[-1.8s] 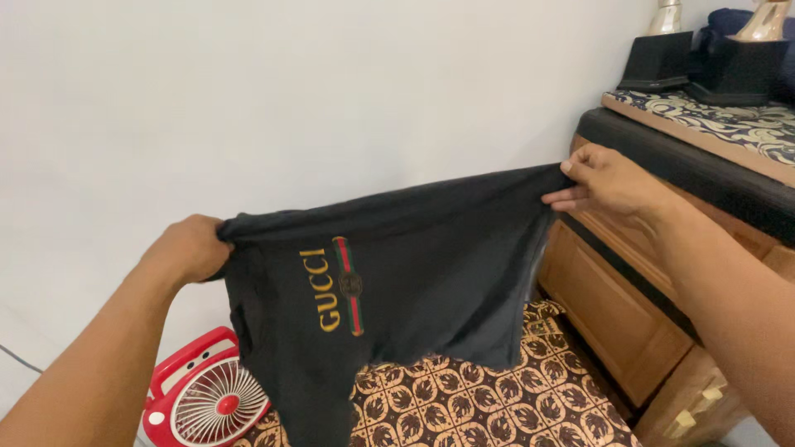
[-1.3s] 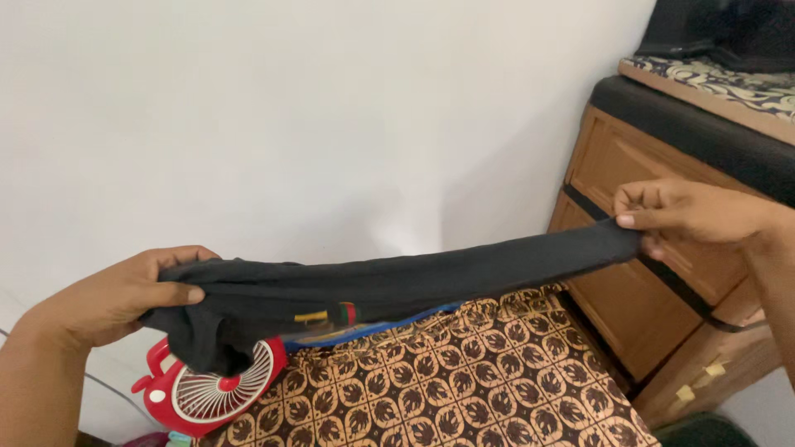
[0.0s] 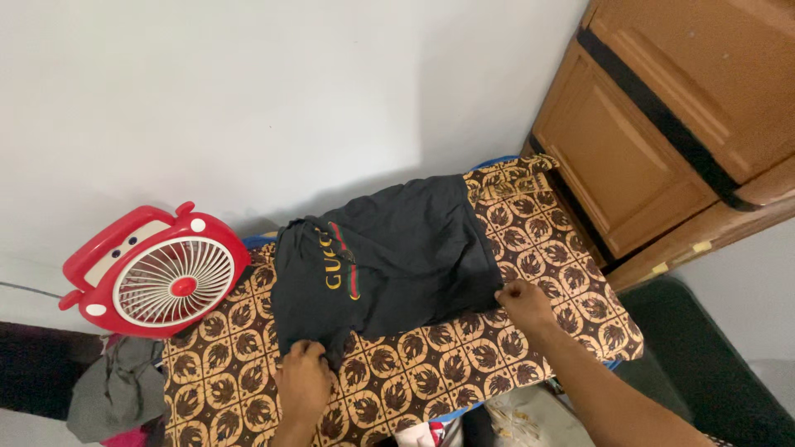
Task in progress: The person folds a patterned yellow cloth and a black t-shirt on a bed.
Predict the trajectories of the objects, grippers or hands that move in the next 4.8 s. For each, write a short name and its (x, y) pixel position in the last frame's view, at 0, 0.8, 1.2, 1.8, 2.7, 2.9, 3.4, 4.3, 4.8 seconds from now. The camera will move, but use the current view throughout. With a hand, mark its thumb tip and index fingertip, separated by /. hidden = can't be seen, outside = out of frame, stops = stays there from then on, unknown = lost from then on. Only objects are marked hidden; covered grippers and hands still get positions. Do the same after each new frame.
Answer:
black Gucci t-shirt: (388, 263) (298, 239) (276, 364) (184, 393) (260, 376) (281, 353) (272, 213) (367, 429) (377, 375)
left hand: (323, 357)/(317, 344) outside unknown
right hand: (499, 294)/(504, 296) (733, 47)/(723, 51) outside (753, 115)/(701, 65) (732, 115)/(702, 88) (750, 110)/(711, 88) outside (523, 230)/(498, 182) (693, 122)/(654, 84)

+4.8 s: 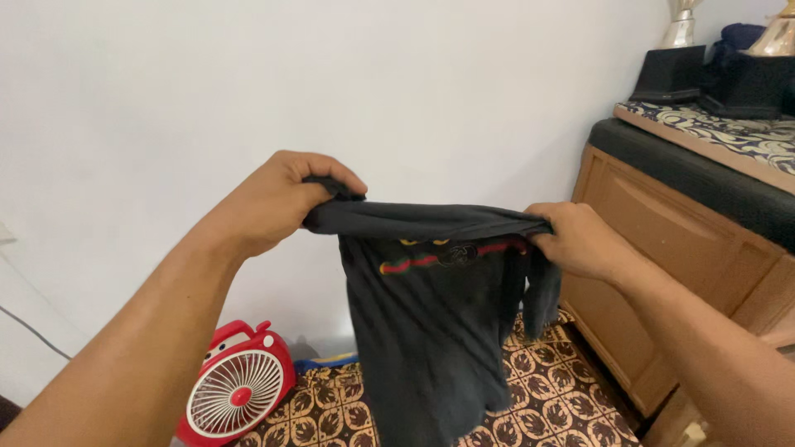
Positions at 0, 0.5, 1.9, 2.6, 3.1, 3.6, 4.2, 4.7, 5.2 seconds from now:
black Gucci t-shirt: (432, 304) (444, 300) (456, 299) (602, 254) (447, 309) (432, 351) (442, 354) (454, 360) (436, 353)
left hand: (327, 199)/(354, 194) (315, 220)/(310, 217) (303, 252)/(313, 260) (416, 188)/(416, 191) (352, 251)/(352, 237) (342, 401)/(331, 411) outside outside (352, 399)/(357, 410)
right hand: (530, 236)/(520, 225) (539, 209)/(531, 210) (661, 236)/(663, 241) (753, 175)/(730, 170) (420, 383)/(401, 367) (512, 385)/(511, 382) (568, 385)/(570, 387) (592, 401)/(593, 400) (556, 371)/(549, 367)

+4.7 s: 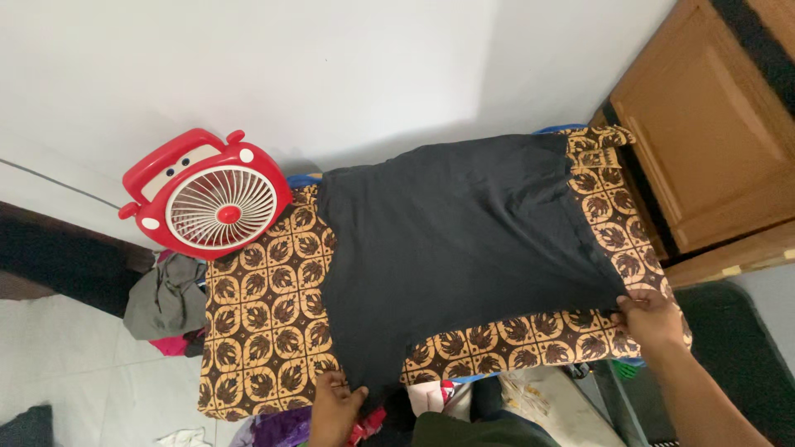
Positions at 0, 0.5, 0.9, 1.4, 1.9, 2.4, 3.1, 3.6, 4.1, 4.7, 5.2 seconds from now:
black Gucci t-shirt: (453, 242) (426, 246) (421, 215) (418, 211) (413, 224) (441, 288) (436, 274) (442, 286) (419, 275) (407, 276) (418, 279)
left hand: (361, 391)/(339, 375) (312, 308)/(322, 317) (305, 274)/(294, 274) (306, 283)/(298, 280) (290, 305)/(285, 303) (304, 404)/(297, 389) (311, 392)/(298, 369) (321, 386)/(311, 388) (322, 353)/(305, 342) (348, 323)/(356, 310) (352, 325)/(353, 308)
right hand: (620, 299)/(621, 296) (586, 269)/(576, 260) (563, 228)/(568, 222) (543, 237)/(550, 229) (548, 239)/(545, 238) (594, 320)/(599, 305) (369, 311)/(372, 281) (376, 296)/(377, 280) (492, 313)/(486, 297) (556, 301)/(561, 283) (557, 289)/(558, 281)

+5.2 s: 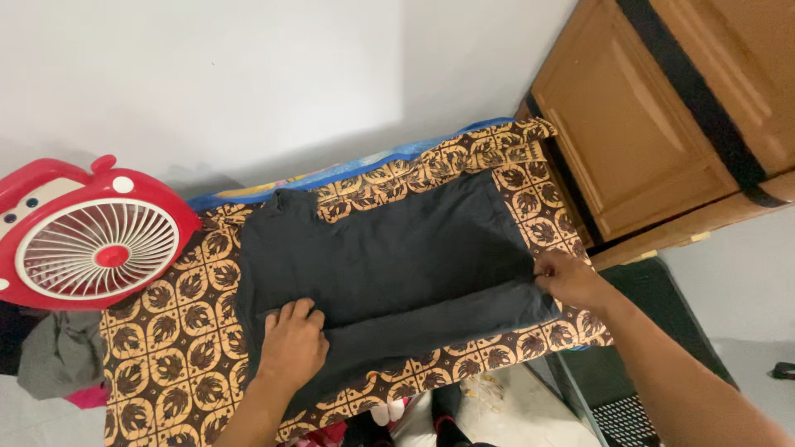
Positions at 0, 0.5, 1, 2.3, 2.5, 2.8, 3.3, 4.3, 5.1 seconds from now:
black Gucci t-shirt: (391, 279) (381, 286) (387, 294) (388, 297) (389, 299) (393, 297) (398, 287) (399, 293) (406, 299)
left hand: (320, 338)/(320, 319) (273, 370)/(254, 348) (264, 419)/(251, 410) (303, 353)/(307, 334) (299, 353)/(303, 323) (301, 342)/(298, 321) (294, 318)/(291, 305) (275, 421)/(260, 414) outside/(252, 443)
right hand: (538, 280)/(539, 271) (542, 291)/(547, 288) (545, 319)/(551, 301) (523, 278)/(522, 270) (523, 280)/(522, 268) (524, 283)/(522, 272) (527, 258)/(529, 254) (560, 309)/(562, 315) (423, 314)/(422, 295)

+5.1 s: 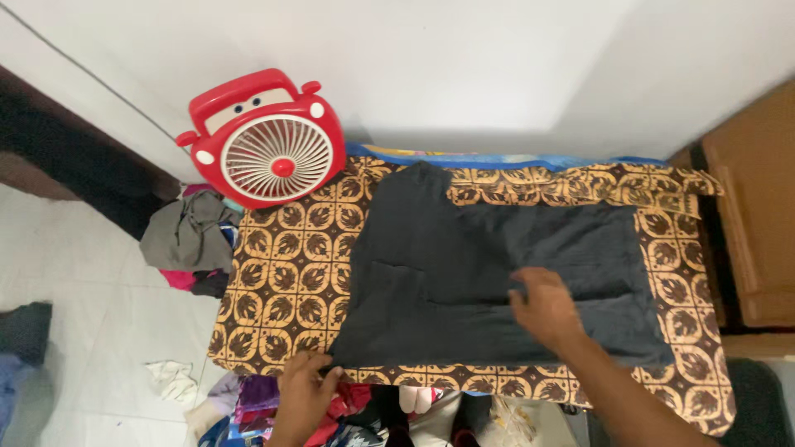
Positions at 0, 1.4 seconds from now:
black Gucci t-shirt: (497, 276) (481, 324)
left hand: (338, 369)/(329, 360) (330, 385)/(322, 390)
right hand: (514, 293)/(517, 275) (410, 312)/(415, 287)

